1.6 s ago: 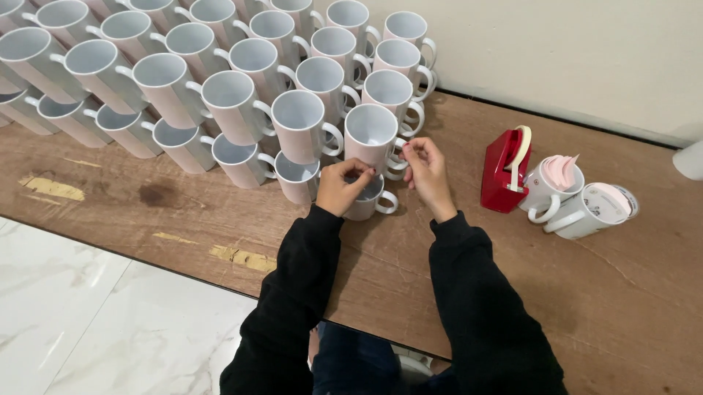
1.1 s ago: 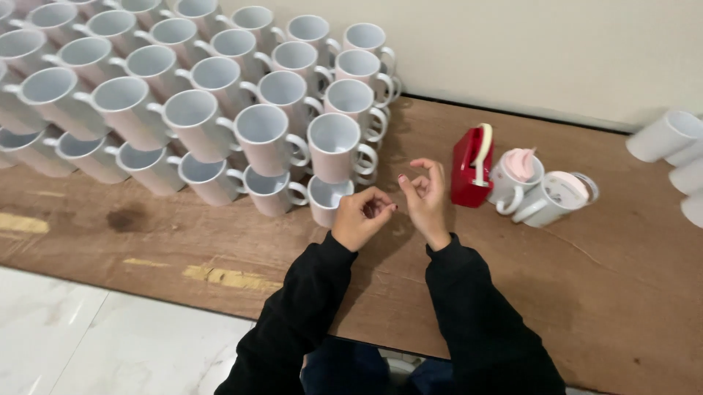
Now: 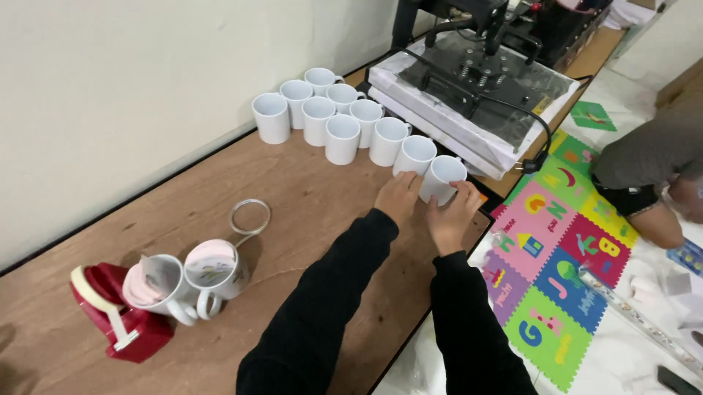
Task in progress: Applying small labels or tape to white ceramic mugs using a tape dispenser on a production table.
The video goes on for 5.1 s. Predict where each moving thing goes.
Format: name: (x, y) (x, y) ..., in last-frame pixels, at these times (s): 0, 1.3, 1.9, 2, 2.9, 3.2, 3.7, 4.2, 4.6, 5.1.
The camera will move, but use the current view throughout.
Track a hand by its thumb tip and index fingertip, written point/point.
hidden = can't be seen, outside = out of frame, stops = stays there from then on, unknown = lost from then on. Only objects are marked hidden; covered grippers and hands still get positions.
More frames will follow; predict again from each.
white ceramic mug: (414, 157) (300, 281) (305, 284) stops
white ceramic mug: (443, 180) (347, 298) stops
white ceramic mug: (342, 139) (342, 139) (342, 139) (344, 133) (328, 179) (316, 210) (327, 225) (320, 218) stops
white ceramic mug: (388, 142) (388, 142) (388, 142) (389, 140) (369, 187) (357, 223) (351, 235) (358, 233) stops
white ceramic mug: (317, 120) (317, 120) (317, 120) (317, 120) (317, 120) (317, 120) (317, 120) (320, 109) (323, 119) (326, 170)
white ceramic mug: (366, 120) (366, 120) (366, 120) (366, 120) (366, 120) (366, 120) (366, 120) (364, 115) (363, 130) (363, 181)
left hand: (413, 192)/(420, 179) (303, 309)/(302, 310) (342, 179)/(339, 173) (348, 158)/(347, 151) (326, 194)/(329, 192) (317, 230)/(319, 231) (332, 213)/(328, 205) (328, 118)/(329, 117) (328, 132)/(330, 134) (331, 184)/(332, 182)
right hand: (435, 199)/(452, 186) (329, 336)/(329, 325) (373, 192)/(377, 180) (378, 166)/(381, 152) (360, 207)/(361, 199) (351, 249)/(348, 240) (345, 231)/(347, 224) (363, 127)/(363, 115) (361, 143)/(360, 139) (362, 197)/(358, 190)

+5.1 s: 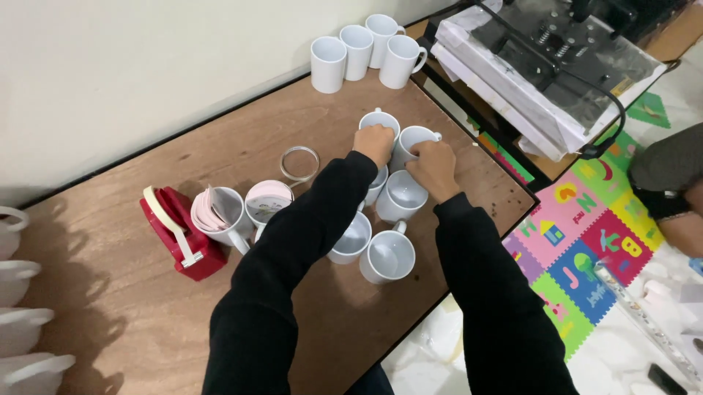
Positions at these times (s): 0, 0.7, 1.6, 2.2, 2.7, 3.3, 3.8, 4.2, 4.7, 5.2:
white ceramic mug: (388, 257) (388, 257) (248, 353) (200, 363) (202, 363) (213, 338) (215, 346) (207, 360) stops
pale pink paper label: hidden hidden hidden hidden hidden (200, 382) (200, 371) (186, 390) stops
left hand: (382, 146)/(383, 144) (403, 187)/(403, 174) outside/(228, 378) (198, 394)/(188, 382) outside/(182, 392) (182, 377)/(193, 346) (189, 376)/(193, 347) outside/(160, 384) outside/(169, 385) outside/(170, 388)
right hand: (414, 163)/(411, 156) (416, 173)/(415, 160) outside/(233, 357) outside/(174, 357) (221, 222)/(219, 219) outside (206, 394)/(192, 360) (210, 393)/(196, 359) (224, 394)/(202, 340) (224, 391)/(203, 345)

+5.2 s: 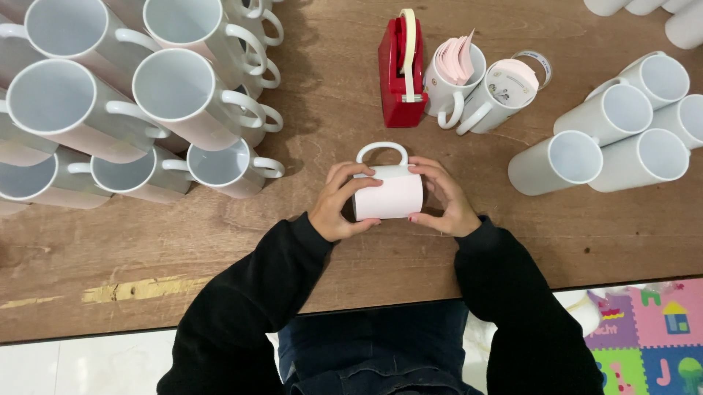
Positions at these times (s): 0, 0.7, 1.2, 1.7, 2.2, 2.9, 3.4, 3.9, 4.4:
right hand: (407, 217)/(410, 169) (421, 200)/(415, 170) (422, 196)/(416, 169) (416, 218)/(413, 173) (419, 201)/(414, 171) (424, 195)/(415, 172) (423, 196)/(415, 172) (430, 154)/(439, 124) (411, 91)/(409, 90)

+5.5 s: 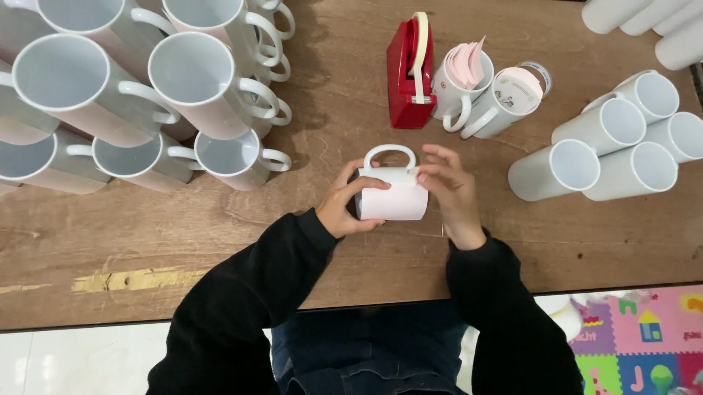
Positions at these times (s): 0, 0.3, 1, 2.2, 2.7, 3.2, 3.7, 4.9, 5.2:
white ceramic mug: (392, 193) (391, 193) (390, 190) (392, 177) (393, 176) (391, 176) (387, 176) stops
pale pink paper label: (393, 201) (392, 201) (391, 196) (393, 171) (396, 172) (393, 175) (389, 174) stops
small piece of tape: hidden hidden hidden hidden hidden hidden (422, 94) (389, 199) (384, 197)
left hand: (384, 221)/(386, 184) (385, 221)/(387, 184) (384, 219)/(386, 183) (384, 188)/(356, 156) (390, 192)/(378, 204) (386, 193)/(372, 203) stops
right hand: (418, 177)/(416, 170) (401, 180)/(403, 172) (394, 176)/(431, 139) (400, 193)/(405, 150) (407, 202)/(407, 148) (434, 108)/(433, 94) (426, 93)/(422, 92) (393, 195)/(398, 181) (392, 193)/(407, 194)

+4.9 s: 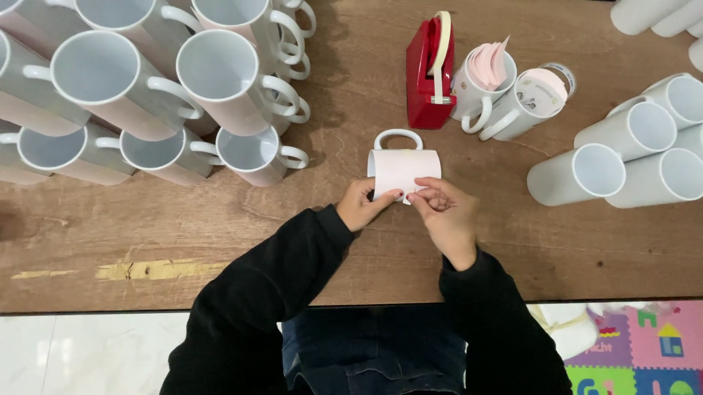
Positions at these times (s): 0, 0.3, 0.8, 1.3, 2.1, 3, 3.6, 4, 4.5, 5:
white ceramic mug: (404, 174) (401, 174) (401, 174) (405, 180) (406, 185) (417, 181) (413, 181) (415, 181) (421, 179) (419, 175)
pale pink paper label: hidden hidden hidden hidden hidden (541, 87) (417, 171) (417, 178) (423, 176) (421, 172)
left hand: (399, 192)/(389, 203) (399, 192)/(388, 202) (396, 190)/(389, 200) (397, 204)/(388, 208) (397, 175)/(402, 177) (409, 188)/(408, 193) (401, 178)/(404, 176) (401, 187)/(402, 179) (420, 191)/(419, 154) (424, 188)/(421, 152)
right hand: (411, 195)/(416, 182) (409, 193)/(425, 195) (400, 188)/(414, 161) (404, 213)/(447, 151) (437, 196)/(434, 197) (558, 86)/(564, 83) (399, 201)/(403, 171) (436, 192)/(439, 158) (464, 174)/(454, 142) (453, 166)/(445, 144)

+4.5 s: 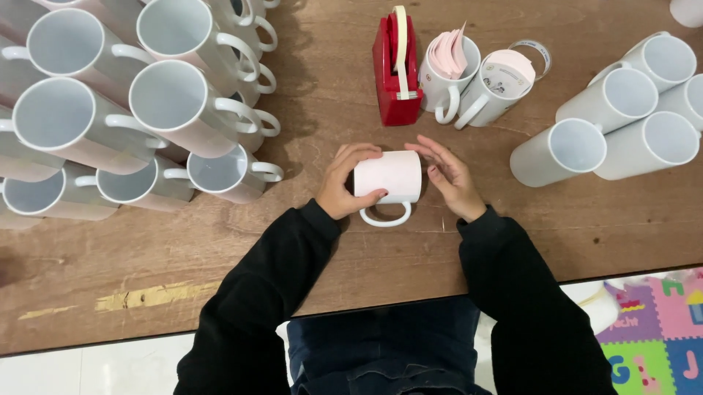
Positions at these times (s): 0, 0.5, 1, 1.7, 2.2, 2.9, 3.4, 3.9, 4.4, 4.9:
small piece of tape: hidden hidden hidden hidden (402, 92) (421, 108) (429, 149) (386, 148) (382, 147) hidden
right hand: (428, 168)/(418, 136) (417, 161)/(410, 139) (419, 162)/(412, 142) (432, 122)/(426, 108) (405, 87)/(405, 88) (418, 111)/(420, 109) (430, 162)/(432, 146) (386, 150)/(386, 145) (397, 138)/(393, 127) (396, 139)/(381, 149)

